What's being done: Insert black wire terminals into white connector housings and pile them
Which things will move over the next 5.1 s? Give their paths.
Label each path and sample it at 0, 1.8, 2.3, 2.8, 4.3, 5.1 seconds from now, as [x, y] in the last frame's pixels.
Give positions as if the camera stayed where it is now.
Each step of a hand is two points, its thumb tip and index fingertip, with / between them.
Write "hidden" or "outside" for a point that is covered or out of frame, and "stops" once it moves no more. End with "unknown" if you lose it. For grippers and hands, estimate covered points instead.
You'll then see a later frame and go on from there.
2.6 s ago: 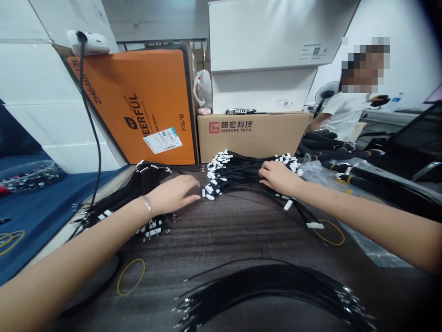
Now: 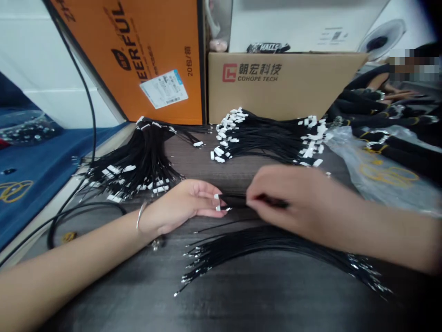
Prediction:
black wire harness with white connectors: [238, 201] [285, 205] [283, 206] [270, 193] [309, 189] [239, 209]
black wire with metal terminals: hidden hidden [239, 222] [227, 224] [243, 211] [243, 199]
left hand: [223, 203]/[223, 198] [228, 209]/[226, 202] [225, 207]/[226, 201] [217, 194]/[218, 190] [226, 210]/[226, 204] [225, 207]/[224, 201]

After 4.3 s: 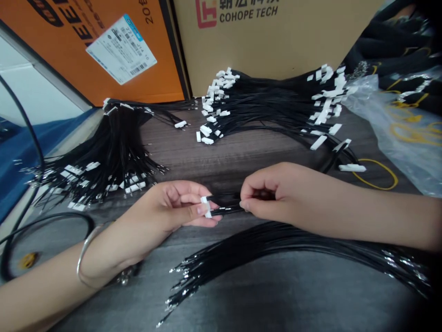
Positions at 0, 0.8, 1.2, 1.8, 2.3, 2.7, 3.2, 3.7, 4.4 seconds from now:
black wire harness with white connectors: [326, 166] [232, 202] [317, 173] [308, 178] [301, 185] [312, 179] [314, 180] [310, 183] [308, 178]
black wire with metal terminals: [236, 207] [234, 193] [226, 207] [219, 208] [214, 206] [218, 205] stops
right hand: [245, 204]/[251, 216] [243, 191]/[242, 196] [233, 205]/[238, 215] [227, 206]/[230, 216] [218, 201]/[220, 212] [229, 203]/[230, 216] [230, 204]/[230, 215] [221, 204]/[230, 218] [229, 202]/[231, 198]

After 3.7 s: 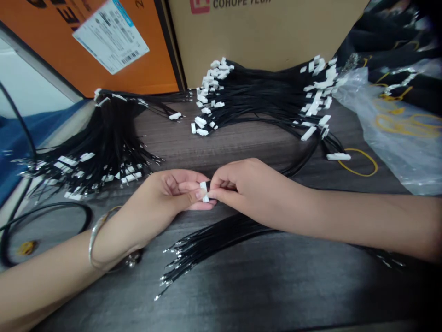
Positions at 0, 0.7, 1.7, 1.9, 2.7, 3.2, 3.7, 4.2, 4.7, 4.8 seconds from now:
black wire harness with white connectors: [296, 169] [294, 164] [221, 188] [222, 188] [221, 192] [222, 193] [220, 194] [221, 195] [302, 161] [302, 161]
black wire with metal terminals: hidden hidden [227, 182] [227, 186] [225, 183] [226, 183] [224, 185] [223, 184] [218, 186] [218, 187]
left hand: [211, 191]/[214, 186] [210, 191]/[212, 184] [201, 187]/[203, 180] [203, 188]/[207, 183] [206, 192]/[209, 183] [206, 191]/[209, 184] [208, 193]/[210, 185] stops
right hand: [214, 192]/[223, 204] [221, 190]/[224, 185] [236, 182]/[236, 186] [236, 185]/[236, 191] [235, 188]/[238, 197] [234, 188]/[238, 197] [234, 189]/[238, 198] [233, 188]/[233, 195] [227, 186]/[229, 196] [226, 185]/[229, 195]

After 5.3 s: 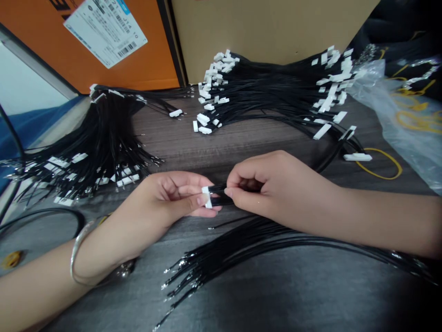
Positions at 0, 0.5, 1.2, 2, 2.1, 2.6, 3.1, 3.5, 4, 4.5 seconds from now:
black wire harness with white connectors: [323, 165] [252, 187] [320, 166] [234, 193] [234, 193] [233, 194] [324, 162] [319, 164] [247, 190] [330, 156]
black wire with metal terminals: [247, 218] [247, 218] [225, 193] [242, 180] [242, 182] [241, 184] [225, 190] [218, 192] [232, 167] [225, 191]
right hand: [234, 193]/[236, 204] [229, 194]/[228, 190] [233, 187]/[235, 194] [249, 181]/[254, 191] [251, 182]/[255, 191] [251, 185]/[255, 194] [234, 191]/[234, 196] [225, 192]/[226, 196] [235, 174]/[235, 181] [236, 192]/[234, 201]

